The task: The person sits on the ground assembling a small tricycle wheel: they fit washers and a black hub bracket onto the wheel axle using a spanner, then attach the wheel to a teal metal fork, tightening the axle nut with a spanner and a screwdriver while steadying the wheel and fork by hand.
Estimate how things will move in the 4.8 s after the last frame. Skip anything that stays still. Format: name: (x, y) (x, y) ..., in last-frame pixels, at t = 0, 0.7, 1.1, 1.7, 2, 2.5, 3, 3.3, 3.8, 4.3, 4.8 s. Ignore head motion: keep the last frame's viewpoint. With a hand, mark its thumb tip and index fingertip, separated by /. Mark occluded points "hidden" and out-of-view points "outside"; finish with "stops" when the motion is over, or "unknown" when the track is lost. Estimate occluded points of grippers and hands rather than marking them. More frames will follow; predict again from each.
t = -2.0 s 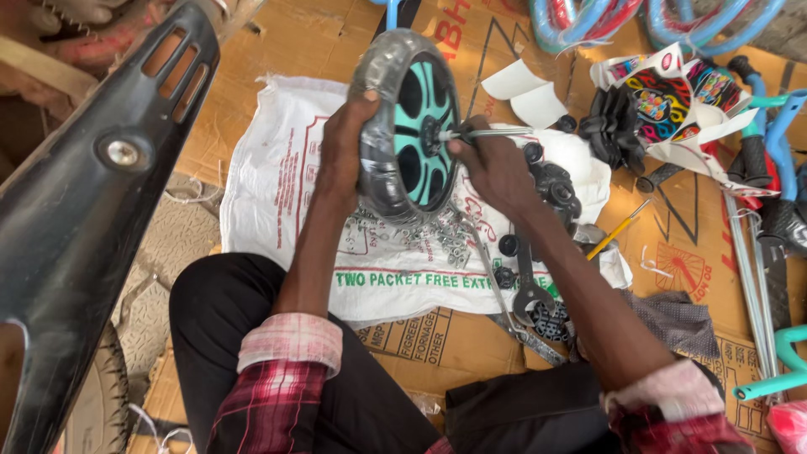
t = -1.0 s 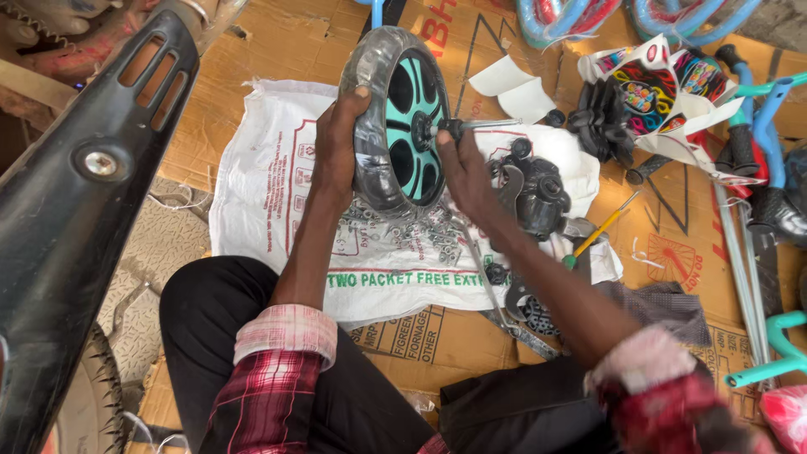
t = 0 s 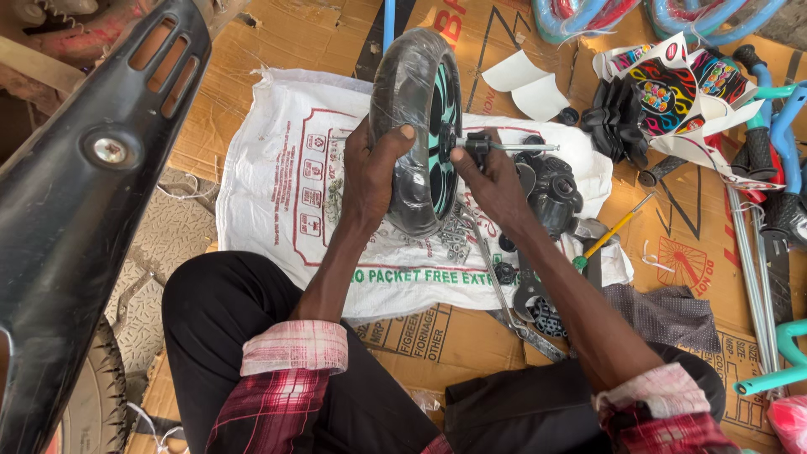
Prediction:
black and teal wheel with metal axle: (416, 131) (421, 125) (421, 124) (423, 122) (442, 126) (451, 102) (463, 102) (460, 103) (475, 106) (455, 102) (430, 99)
black plastic hub bracket: (477, 146) (476, 144) (480, 140) (493, 136) (503, 154) (480, 167) (487, 188) (487, 175) (508, 175) (491, 173) (615, 187)
left hand: (406, 129)/(414, 117) (409, 117)/(418, 109) (409, 112)/(418, 106) (409, 110)/(416, 108) (449, 134)/(445, 108) (468, 134)/(420, 111) (481, 132)/(428, 103) (474, 126)/(428, 94) (483, 135)/(444, 100) (466, 111)/(427, 76) (436, 98)/(404, 74)
right hand: (456, 152)/(464, 146) (462, 154)/(461, 159) (456, 168)/(484, 120) (552, 143)/(558, 118) (569, 112)/(525, 131) (475, 168)/(493, 151) (494, 166)/(488, 169) (539, 148)/(495, 156) (519, 175)/(518, 176) (490, 190)/(484, 175) (590, 173)/(587, 172)

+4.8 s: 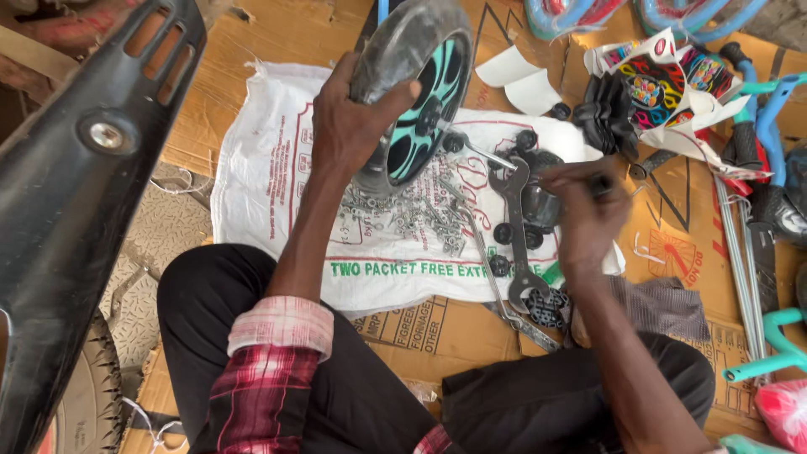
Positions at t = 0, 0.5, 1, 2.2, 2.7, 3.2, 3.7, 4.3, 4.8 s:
black and teal wheel with metal axle: (411, 96) (431, 92) (438, 99) (394, 87) (392, 84) (389, 89) (394, 97) (389, 87) (388, 84)
black plastic hub bracket: (593, 185) (469, 124) (504, 190) (531, 162) (530, 167) (543, 168) (551, 148) (545, 132) (531, 115)
left hand: (416, 95)/(385, 70) (431, 111)/(399, 83) (436, 119)/(400, 81) (395, 75)/(368, 74) (394, 73)/(367, 70) (391, 75)/(366, 73) (396, 82)/(367, 76) (392, 76)/(363, 72) (390, 71)/(362, 71)
right hand: (569, 172)/(566, 171) (446, 139)/(450, 146) (476, 176)/(477, 182) (529, 134)/(526, 131) (509, 145)/(522, 135) (527, 145)/(533, 128) (524, 141)/(522, 130) (535, 111)/(539, 111) (539, 118)/(529, 102)

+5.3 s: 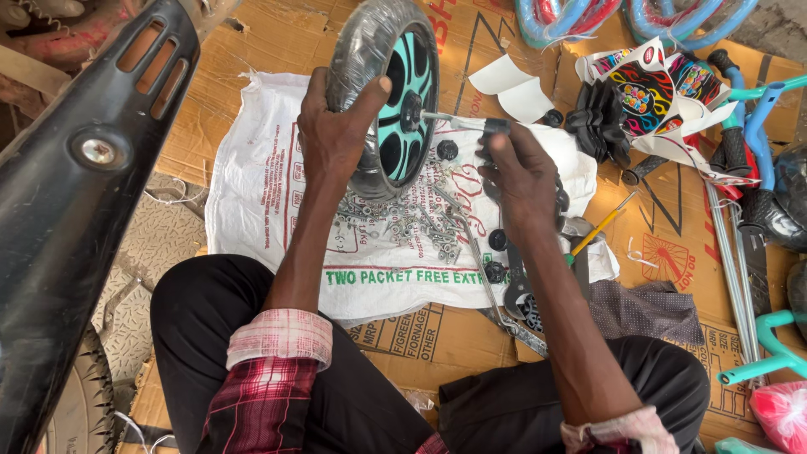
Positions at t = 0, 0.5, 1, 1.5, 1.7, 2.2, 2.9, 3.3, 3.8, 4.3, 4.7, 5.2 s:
black and teal wheel with metal axle: (385, 97) (390, 101) (380, 100) (383, 95) (372, 109) (396, 103) (389, 98) (394, 109) stops
black plastic hub bracket: (496, 134) (469, 133) (440, 132) (452, 126) (448, 131) (454, 137) (440, 129) (440, 135) (436, 136) (435, 136) (436, 134) (442, 133)
left hand: (382, 88)/(357, 92) (396, 89)/(363, 80) (382, 89)/(354, 85) (393, 85)/(358, 78) (366, 78)/(354, 86) (394, 95)/(379, 87) (379, 87)/(345, 66) (372, 92)/(364, 81) stops
right hand: (496, 139)/(490, 128) (464, 144)/(455, 148) (470, 172)/(476, 123) (454, 141)/(516, 102) (440, 169)/(501, 127) (449, 151)/(453, 127) (420, 140)/(447, 123) (420, 152)/(431, 120) (413, 140)/(433, 126) (419, 141)/(438, 124) (430, 149)/(434, 128) (429, 161)/(434, 121)

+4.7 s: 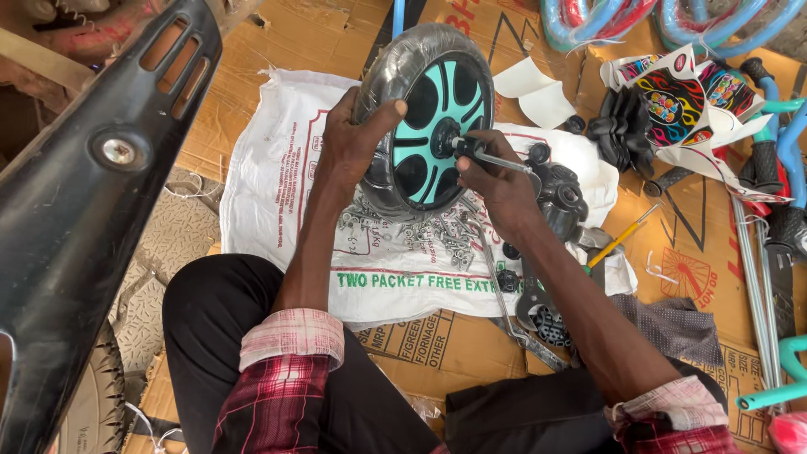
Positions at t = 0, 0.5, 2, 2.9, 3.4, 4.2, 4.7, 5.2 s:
black and teal wheel with metal axle: (425, 122) (422, 120) (427, 119) (514, 142) (468, 114) (339, 90) (332, 97) (326, 94)
black plastic hub bracket: (468, 148) (474, 147) (471, 146) (528, 142) hidden hidden hidden hidden
bulky black plastic housing: (560, 201) (560, 201) (560, 201) (560, 201) (560, 201) (560, 201) (596, 198) (625, 202)
left hand: (402, 109)/(394, 97) (401, 107)/(394, 95) (405, 106)/(397, 96) (420, 86)/(416, 90) (396, 111)/(432, 117) (305, 106)/(333, 93) (299, 132)/(323, 118) (307, 135)/(329, 120)
right hand: (461, 164)/(465, 142) (460, 175)/(466, 135) (452, 157)/(471, 138) (609, 165)/(576, 147) (432, 213)/(506, 155) (486, 240)/(482, 228) (556, 183)/(568, 167) (612, 185)/(625, 173)

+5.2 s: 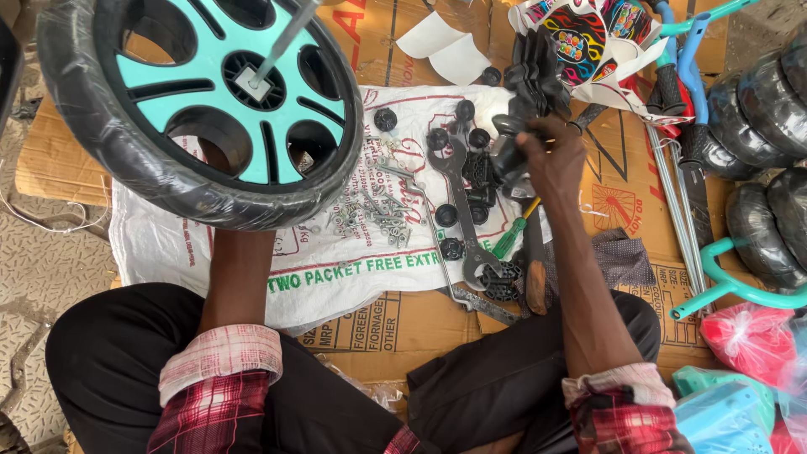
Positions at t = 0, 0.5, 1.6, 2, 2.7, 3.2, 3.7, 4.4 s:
black and teal wheel with metal axle: (208, 86) (204, 86) (228, 85) (247, 92) (279, 106) (292, 108) (291, 108) (301, 108)
bulky black plastic housing: (514, 154) (531, 171) (545, 178) stops
black plastic hub disc: hidden hidden hidden hidden (420, 67) (444, 92) (419, 96) (334, 115)
left hand: (196, 135)/(220, 115) (206, 125)/(232, 106) (215, 103)/(239, 83) (229, 112)/(253, 93) (244, 111)/(266, 92) (260, 111)/(282, 92) (257, 111)/(283, 95) (268, 110)/(291, 100)
right hand: (522, 136)/(532, 122) (532, 162)/(532, 146) (467, 174)/(482, 132) (488, 157)/(494, 145) (429, 88)/(419, 35) (481, 85)/(435, 65) (417, 103)/(413, 72) (326, 138)/(340, 88)

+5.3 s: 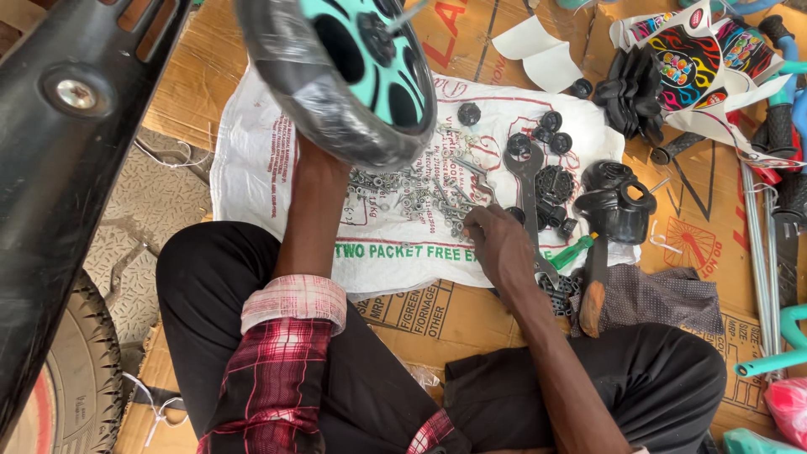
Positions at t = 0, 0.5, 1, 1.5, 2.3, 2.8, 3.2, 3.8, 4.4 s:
black and teal wheel with metal axle: (343, 53) (329, 44) (333, 48) (336, 54) (346, 62) (378, 81) (378, 84) (387, 85) (396, 94)
black plastic hub disc: (376, 38) (365, 26) (367, 33) (372, 38) (386, 55) (419, 94) (419, 96) (423, 104) (435, 104)
small metal washer: hidden hidden hidden hidden hidden (516, 125) (548, 109) (513, 125) (448, 106)
left hand: (324, 80)/(337, 83) (318, 82)/(330, 87) (325, 86)/(336, 93) (329, 85)/(341, 92) (335, 81)/(346, 90) (351, 87)/(361, 98) (353, 87)/(363, 98) (357, 82)/(366, 96) (362, 89)/(380, 88)
right hand: (470, 229)/(471, 225) (422, 202)/(418, 196) (356, 209)/(353, 195) (427, 217)/(423, 203) (387, 209)/(388, 208) (529, 122)/(536, 118) (560, 110)/(561, 101) (511, 129)/(516, 110) (499, 96)/(504, 84)

